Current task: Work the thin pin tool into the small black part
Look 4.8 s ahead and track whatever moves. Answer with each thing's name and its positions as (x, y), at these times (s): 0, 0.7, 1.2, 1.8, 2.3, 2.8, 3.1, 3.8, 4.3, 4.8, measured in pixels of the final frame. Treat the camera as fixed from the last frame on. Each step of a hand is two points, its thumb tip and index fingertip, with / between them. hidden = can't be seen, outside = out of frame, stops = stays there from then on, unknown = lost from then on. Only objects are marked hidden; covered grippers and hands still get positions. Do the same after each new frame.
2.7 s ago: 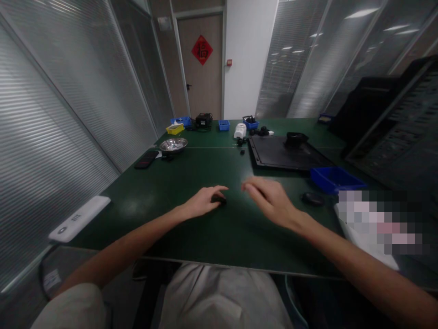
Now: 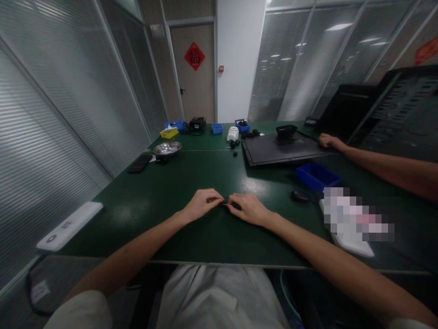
small black part: (216, 201) (217, 203) (216, 201) (198, 188) (161, 181) (162, 180) (163, 176) (127, 182) stops
left hand: (222, 201)/(224, 202) (224, 208)/(225, 203) (221, 203)/(226, 200) (199, 191)/(204, 187) (165, 183)/(167, 180) (166, 181)/(166, 179) (166, 178)/(168, 175) (130, 183)/(132, 181) stops

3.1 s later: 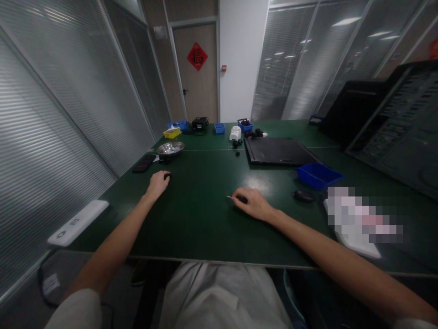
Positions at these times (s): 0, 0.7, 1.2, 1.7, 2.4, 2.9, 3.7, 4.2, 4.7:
small black part: (166, 175) (131, 181) stops
left hand: (169, 178)/(171, 174) (134, 182)/(136, 180) (133, 180)/(135, 179) (133, 181)/(135, 178) (132, 180)/(135, 179) stops

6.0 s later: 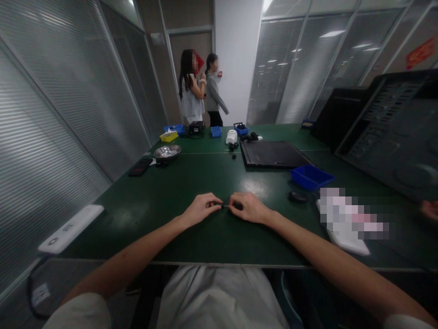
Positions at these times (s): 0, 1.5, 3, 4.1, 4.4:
small black part: (215, 205) (215, 206) (214, 203) (129, 182) (129, 182)
left hand: (221, 208)/(223, 204) (222, 208)/(225, 206) (220, 207)/(222, 205) (130, 183)/(131, 181) (130, 182)/(132, 181)

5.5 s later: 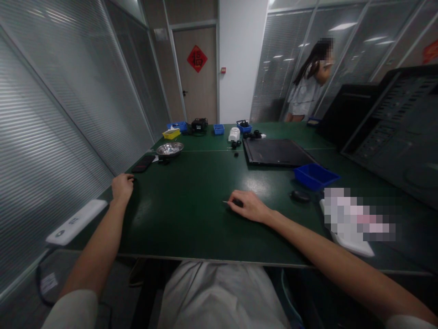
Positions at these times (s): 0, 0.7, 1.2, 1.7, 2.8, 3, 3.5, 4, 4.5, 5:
small black part: (132, 179) (133, 180) (133, 181) (142, 174) (216, 202) stops
left hand: (131, 180)/(135, 177) (132, 179)/(134, 178) (133, 180)/(133, 179) (144, 175)/(145, 175) (221, 206)/(225, 201) stops

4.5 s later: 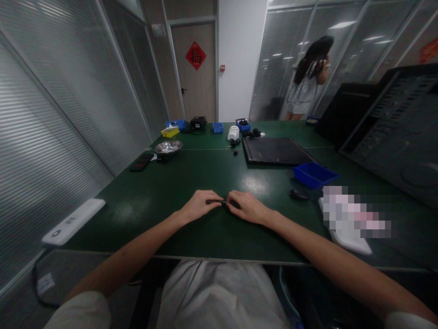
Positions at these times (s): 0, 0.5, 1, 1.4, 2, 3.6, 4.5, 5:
small black part: (215, 202) (216, 202) (216, 201) (217, 200) (217, 202) (121, 182) (153, 179) (171, 178)
left hand: (221, 205)/(226, 202) (222, 204)/(226, 202) (219, 199)/(223, 199) (218, 196)/(221, 196) (221, 207)/(225, 202) (122, 181)/(123, 179) unknown

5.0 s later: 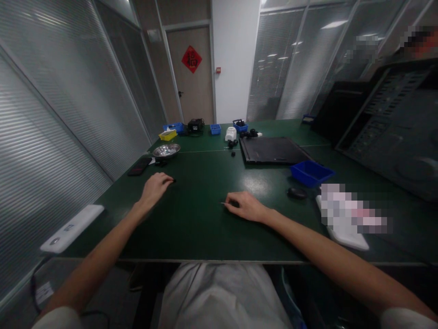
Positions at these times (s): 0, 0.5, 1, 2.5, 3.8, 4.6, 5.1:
small black part: (169, 181) (212, 198) (213, 203) (214, 204) (213, 202) (210, 202) (165, 181)
left hand: (170, 182)/(173, 182) (216, 204)/(218, 199) (218, 206)/(221, 203) (220, 206)/(224, 205) (216, 200)/(219, 200) (216, 206)/(219, 203) (165, 185)/(169, 181)

